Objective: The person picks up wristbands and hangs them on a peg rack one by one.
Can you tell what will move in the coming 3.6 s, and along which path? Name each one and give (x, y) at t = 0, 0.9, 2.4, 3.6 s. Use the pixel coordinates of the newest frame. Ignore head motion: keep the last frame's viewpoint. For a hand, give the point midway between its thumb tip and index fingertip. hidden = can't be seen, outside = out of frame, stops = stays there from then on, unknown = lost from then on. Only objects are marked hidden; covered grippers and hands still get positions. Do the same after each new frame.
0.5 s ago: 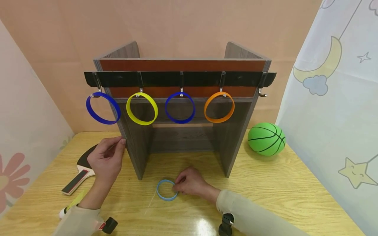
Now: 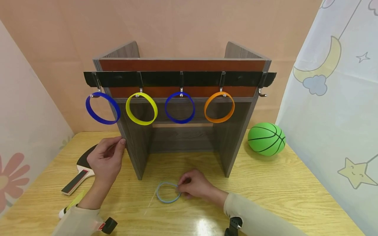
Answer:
light blue wristband: (168, 193) (186, 192) (253, 111) (260, 108)
right hand: (180, 192) (200, 191) (270, 128) (267, 124)

